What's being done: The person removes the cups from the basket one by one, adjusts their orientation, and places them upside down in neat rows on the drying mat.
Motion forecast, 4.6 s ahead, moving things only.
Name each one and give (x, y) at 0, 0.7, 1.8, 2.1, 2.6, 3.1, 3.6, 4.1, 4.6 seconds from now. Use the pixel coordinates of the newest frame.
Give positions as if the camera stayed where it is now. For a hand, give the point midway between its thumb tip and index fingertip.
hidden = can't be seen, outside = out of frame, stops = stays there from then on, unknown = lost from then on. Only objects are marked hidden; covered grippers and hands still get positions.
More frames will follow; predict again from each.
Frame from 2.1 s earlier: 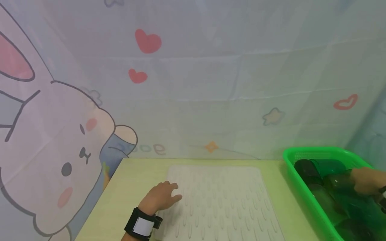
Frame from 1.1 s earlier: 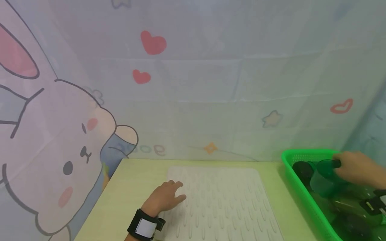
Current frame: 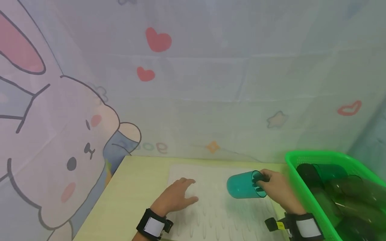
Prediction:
teal translucent cup: (246, 185) (222, 184) (215, 187) (209, 186) (199, 183) (191, 176) (185, 170) stops
left hand: (201, 184) (208, 178) (214, 179) (210, 178) (202, 174) (197, 166) (195, 158) stops
right hand: (257, 174) (237, 177) (224, 180) (229, 176) (235, 177) (238, 179) (237, 180) (235, 181) (235, 183)

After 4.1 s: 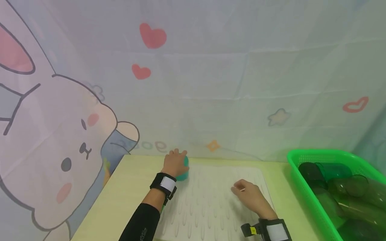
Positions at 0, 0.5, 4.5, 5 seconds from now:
left hand: (193, 156) (193, 156) (189, 184) (189, 185)

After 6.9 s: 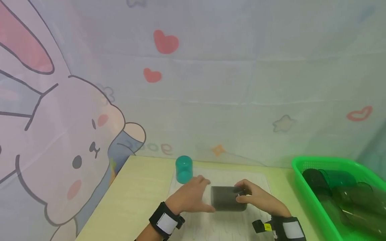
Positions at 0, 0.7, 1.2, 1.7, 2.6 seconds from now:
dark gray translucent cup: (229, 199) (225, 202) (226, 202) (222, 194) (218, 177)
left hand: (216, 190) (224, 197) (225, 198) (222, 191) (221, 174)
right hand: (237, 186) (232, 189) (232, 190) (237, 187) (246, 186)

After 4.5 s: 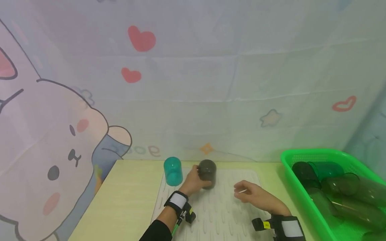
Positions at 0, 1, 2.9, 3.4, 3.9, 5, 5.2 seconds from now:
pink translucent cup: (321, 202) (321, 202) hidden hidden (332, 201) (257, 181) (241, 182)
left hand: (210, 170) (200, 176) (188, 190) (189, 191) (191, 192) (205, 183) (210, 184)
right hand: (236, 185) (233, 177) unknown

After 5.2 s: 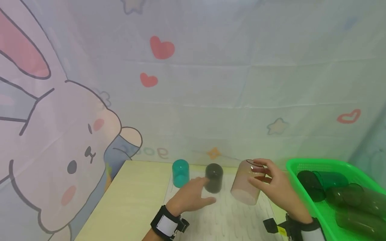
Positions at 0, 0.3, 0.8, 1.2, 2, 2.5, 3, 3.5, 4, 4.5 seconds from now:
pink translucent cup: (248, 182) (236, 184) (230, 184) (231, 183) (232, 192) (243, 187) (250, 182) (249, 180) stops
left hand: (217, 184) (222, 184) (231, 183) (231, 183) (229, 188) (213, 188) (206, 192) (204, 195) stops
right hand: (251, 165) (243, 168) (239, 170) (241, 171) (237, 179) (245, 172) (249, 169) (246, 169) (243, 171) (246, 164)

